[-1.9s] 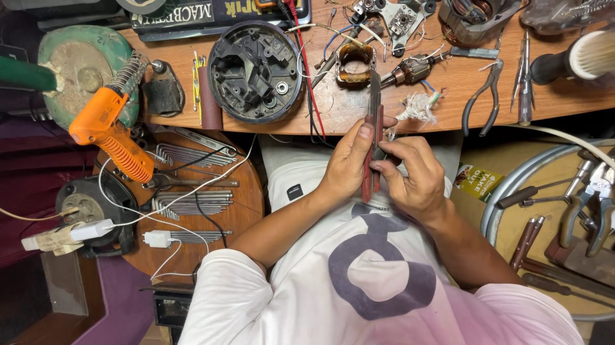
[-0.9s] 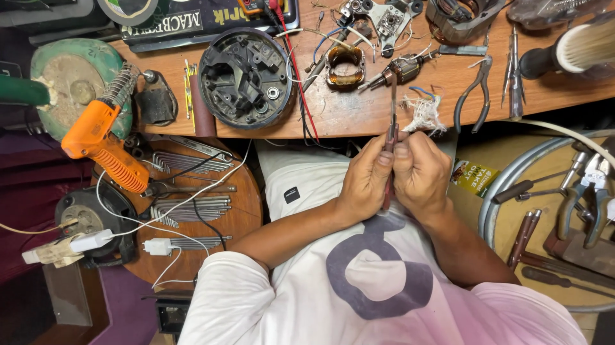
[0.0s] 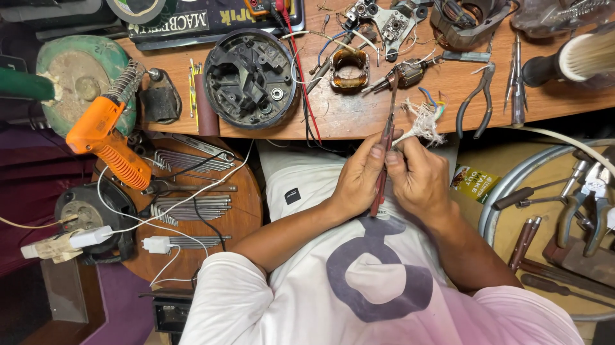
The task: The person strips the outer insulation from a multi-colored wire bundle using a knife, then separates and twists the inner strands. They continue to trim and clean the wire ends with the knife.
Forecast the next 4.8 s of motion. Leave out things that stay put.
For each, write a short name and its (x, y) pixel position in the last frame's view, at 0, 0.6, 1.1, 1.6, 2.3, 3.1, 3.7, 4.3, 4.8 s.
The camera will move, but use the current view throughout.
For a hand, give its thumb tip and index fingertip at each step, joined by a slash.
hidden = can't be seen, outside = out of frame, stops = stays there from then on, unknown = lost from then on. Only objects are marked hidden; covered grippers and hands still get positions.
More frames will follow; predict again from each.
red-handled utility knife: (386, 145) (396, 141) (393, 149) (396, 147) (435, 136) (454, 111) (395, 160) (393, 160) (408, 153)
left hand: (378, 144)/(399, 130) (393, 154)/(400, 128) (394, 151)/(403, 127) (397, 155)/(403, 130) (382, 154)/(387, 126) (378, 150)/(384, 146) (367, 146)/(372, 143) (367, 149)/(370, 144) (368, 142)/(374, 138)
right hand: (394, 152)/(396, 153) (409, 147)/(398, 160) (408, 148)/(399, 158) (406, 150)/(396, 148) (413, 142)/(419, 131) (428, 123)/(444, 98) (389, 171)/(397, 154) (389, 166)/(393, 153) (409, 159)/(406, 140)

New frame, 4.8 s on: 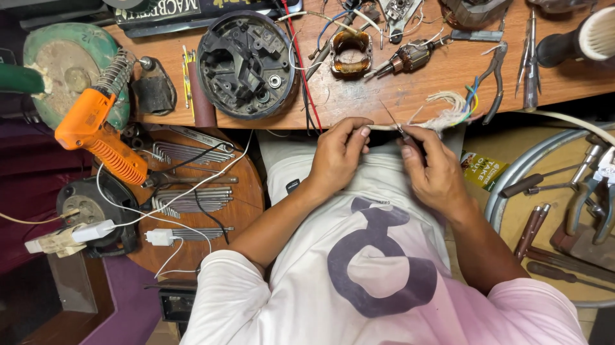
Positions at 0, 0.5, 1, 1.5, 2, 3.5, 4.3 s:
red-handled utility knife: (407, 141) (449, 117) (424, 100) (430, 100) (426, 100) (426, 107) (419, 103)
white cable piece with frayed colored wires: (423, 127) (405, 136) (401, 139) (403, 139) (404, 140) (401, 143) (390, 147)
left hand: (365, 131)/(371, 126) (354, 114)/(367, 106) (366, 108)/(368, 104) (365, 104)/(367, 100) (367, 105)/(367, 102) (367, 109)/(364, 106) (366, 108)/(363, 106)
right hand: (409, 147)/(404, 127) (423, 121)/(418, 115) (378, 111)/(393, 106) (382, 116)/(400, 112) (377, 112)/(397, 110) (380, 120)/(397, 119) (372, 117)/(391, 115)

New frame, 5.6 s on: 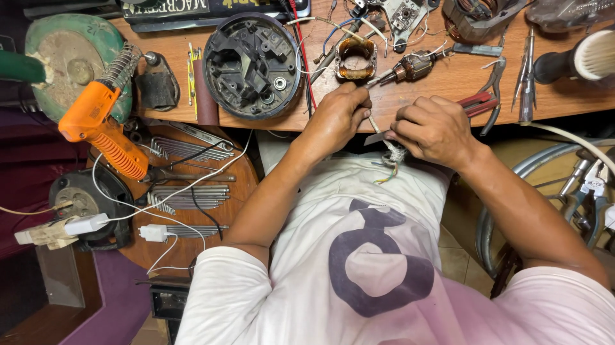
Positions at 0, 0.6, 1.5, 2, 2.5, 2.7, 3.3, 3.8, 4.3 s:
red-handled utility knife: (432, 119) (442, 138) (430, 148) (400, 154) (405, 150) (403, 156) (402, 155) (399, 161) (402, 163)
white cable piece with frayed colored wires: (390, 147) (394, 137) (402, 122) (411, 120) (408, 124) (410, 118) (400, 116) (388, 125) (385, 128)
left hand: (371, 112)/(367, 108) (364, 119)/(361, 112) (368, 142)/(379, 143) (372, 144)/(385, 141) (381, 157)/(394, 152) (374, 147)/(389, 136) (383, 151)/(394, 137) (379, 154)/(385, 145) (385, 155)/(384, 143)
right hand: (385, 133)/(399, 131) (440, 124)/(439, 130) (427, 149)/(423, 122) (396, 156)/(400, 144) (398, 147)/(400, 138) (397, 153)/(407, 130) (396, 151)/(400, 129) (396, 159)/(389, 138) (396, 158)/(396, 133)

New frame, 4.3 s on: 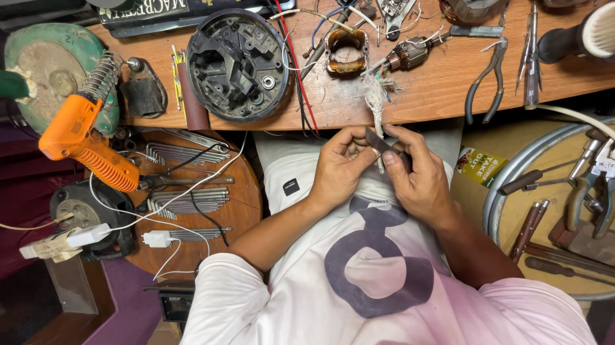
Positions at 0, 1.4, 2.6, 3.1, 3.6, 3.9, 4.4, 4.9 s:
white cable piece with frayed colored wires: (378, 119) (382, 123) (377, 126) (371, 126) (381, 126) (380, 124) (380, 126) (387, 130)
left hand: (380, 147)/(378, 134) (377, 150)/(379, 137) (377, 149)/(380, 138) (380, 151)/(382, 145) (378, 149)/(381, 136) (378, 152)/(381, 143) (383, 152)/(380, 156) (394, 150)/(395, 147)
right hand: (388, 151)/(388, 124) (390, 151)/(386, 128) (390, 152)/(384, 130) (388, 148)/(384, 135) (394, 154)/(392, 129) (390, 150)/(388, 128) (389, 146)/(390, 133) (403, 138)/(393, 141)

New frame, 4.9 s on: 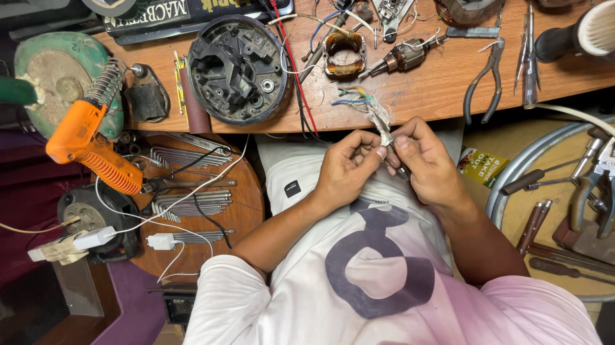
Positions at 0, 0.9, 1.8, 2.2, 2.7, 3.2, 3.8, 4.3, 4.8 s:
red-handled utility knife: (395, 151) (391, 152) (395, 153) (393, 151) (405, 154) (397, 153) (400, 148) (418, 155) (419, 145)
left hand: (391, 149)/(392, 146) (381, 155)/(381, 150) (380, 151)/(381, 146) (383, 153)/(383, 151) (392, 154)/(393, 148) (379, 151)/(381, 145) (392, 158)/(392, 157) (382, 146)/(386, 146) (378, 141)/(382, 143)
right hand: (400, 137)/(390, 140) (390, 148)/(385, 134) (388, 150)/(387, 131) (391, 148)/(388, 137) (409, 135)/(395, 142) (391, 150)/(388, 132) (405, 139)/(394, 132) (446, 145)/(389, 133) (389, 131)/(390, 135)

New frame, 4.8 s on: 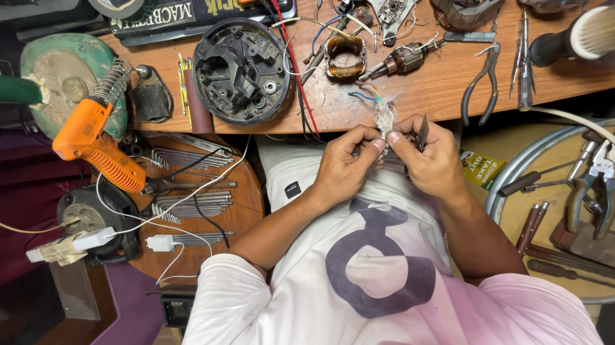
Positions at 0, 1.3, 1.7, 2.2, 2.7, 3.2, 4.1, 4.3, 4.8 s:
red-handled utility knife: (419, 146) (416, 157) (419, 155) (419, 155) (421, 153) (413, 152) (422, 158) (432, 153) (419, 159)
white cable piece with frayed colored wires: (385, 131) (389, 138) (391, 137) (385, 137) (390, 131) (389, 132) (392, 143) stops
left hand: (379, 142)/(383, 143) (375, 137)/(381, 137) (387, 141)/(386, 137) (373, 133)/(376, 132) (382, 144)/(382, 135) (385, 151)/(383, 137) (385, 155)/(388, 146) (381, 153)/(385, 142) (384, 155)/(390, 145)
right hand: (390, 132)/(391, 136) (394, 142)/(392, 149) (395, 142)/(395, 141) (391, 142)/(394, 142) (407, 127)/(402, 133) (392, 140)/(395, 139) (406, 143)/(397, 146) (414, 147)/(406, 131) (408, 141)/(404, 141)

